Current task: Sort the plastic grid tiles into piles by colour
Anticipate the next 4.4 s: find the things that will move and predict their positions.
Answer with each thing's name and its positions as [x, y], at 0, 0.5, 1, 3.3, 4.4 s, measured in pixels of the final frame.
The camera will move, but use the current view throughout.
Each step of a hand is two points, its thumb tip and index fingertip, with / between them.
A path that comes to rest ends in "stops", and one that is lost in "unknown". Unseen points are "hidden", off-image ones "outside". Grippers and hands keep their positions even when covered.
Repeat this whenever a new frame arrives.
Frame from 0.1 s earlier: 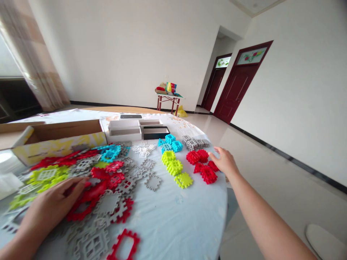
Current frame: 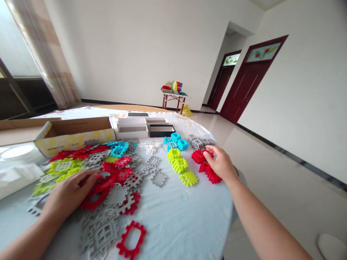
red open frame tile: [132, 239] [133, 240] [140, 202] [217, 165] hidden
solid red square tile: [132, 203] [132, 203] [132, 203] [132, 203] [146, 188]
right hand: [204, 154]/[205, 148] [132, 237]/[136, 224] [143, 202]/[147, 199] [225, 160]/[221, 153] [155, 191]/[143, 176]

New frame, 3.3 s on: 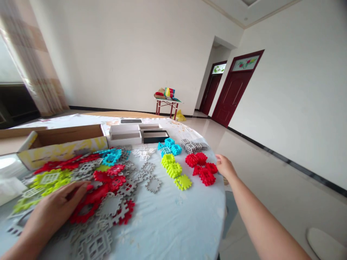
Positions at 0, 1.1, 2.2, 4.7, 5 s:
solid red square tile: [126, 212] [142, 195] [153, 197] [209, 165] hidden
right hand: [218, 163]/[214, 156] [151, 198]/[139, 183] [144, 215]/[149, 193] [209, 159]/[209, 151] [172, 163]/[170, 156]

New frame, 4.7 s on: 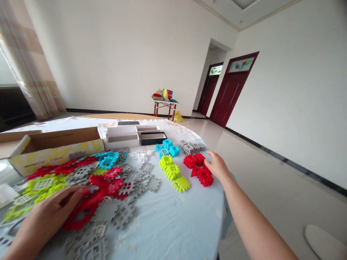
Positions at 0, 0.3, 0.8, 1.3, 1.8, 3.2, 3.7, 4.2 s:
red open frame tile: [80, 215] [80, 215] [80, 215] [80, 215] [87, 221] [143, 176] [208, 163] hidden
left hand: [81, 193]/[83, 190] [84, 193]/[84, 191] [85, 193]/[87, 191] [67, 189]/[72, 188] [63, 190]/[67, 188] [81, 193]/[82, 190] unknown
right hand: [207, 160]/[207, 152] [170, 164]/[167, 158] [105, 227]/[105, 203] [118, 211]/[114, 200] [83, 241]/[85, 217] [143, 187]/[143, 171] [208, 164]/[211, 160] [195, 160]/[195, 154]

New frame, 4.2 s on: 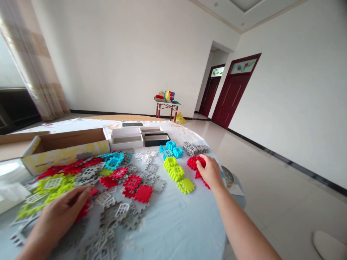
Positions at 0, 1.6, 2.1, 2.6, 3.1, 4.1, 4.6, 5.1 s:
solid red square tile: [143, 194] [212, 163] hidden hidden hidden hidden hidden hidden
red window-grid tile: [132, 183] [132, 183] [132, 183] [133, 184] [132, 186] [143, 189] [202, 193] [216, 197]
right hand: [199, 162]/[199, 156] [210, 164]/[213, 159] [196, 160]/[196, 155] [137, 184]/[137, 176] [133, 190]/[135, 181] [139, 204]/[140, 185] [201, 199]/[203, 186] [211, 197]/[214, 185]

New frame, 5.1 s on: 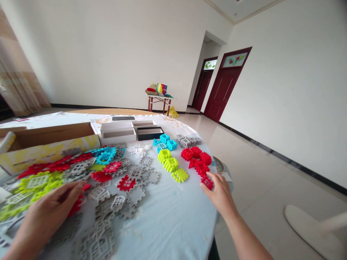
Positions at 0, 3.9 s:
right hand: [203, 183]/[205, 173] [160, 154]/[159, 149]

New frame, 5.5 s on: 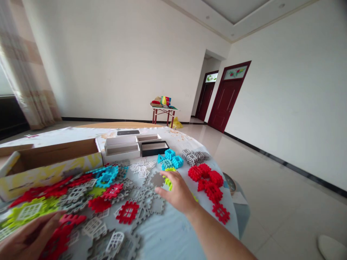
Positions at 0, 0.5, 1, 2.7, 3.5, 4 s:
solid grey square tile: [157, 180] [194, 154] hidden hidden hidden hidden
solid grey square tile: [157, 205] [157, 205] [157, 205] [162, 179] [188, 149] hidden
right hand: [158, 189]/[160, 173] [192, 155]/[195, 150] [167, 174]/[166, 169] [162, 188]/[161, 169] [185, 148]/[187, 143] [143, 215]/[140, 208]

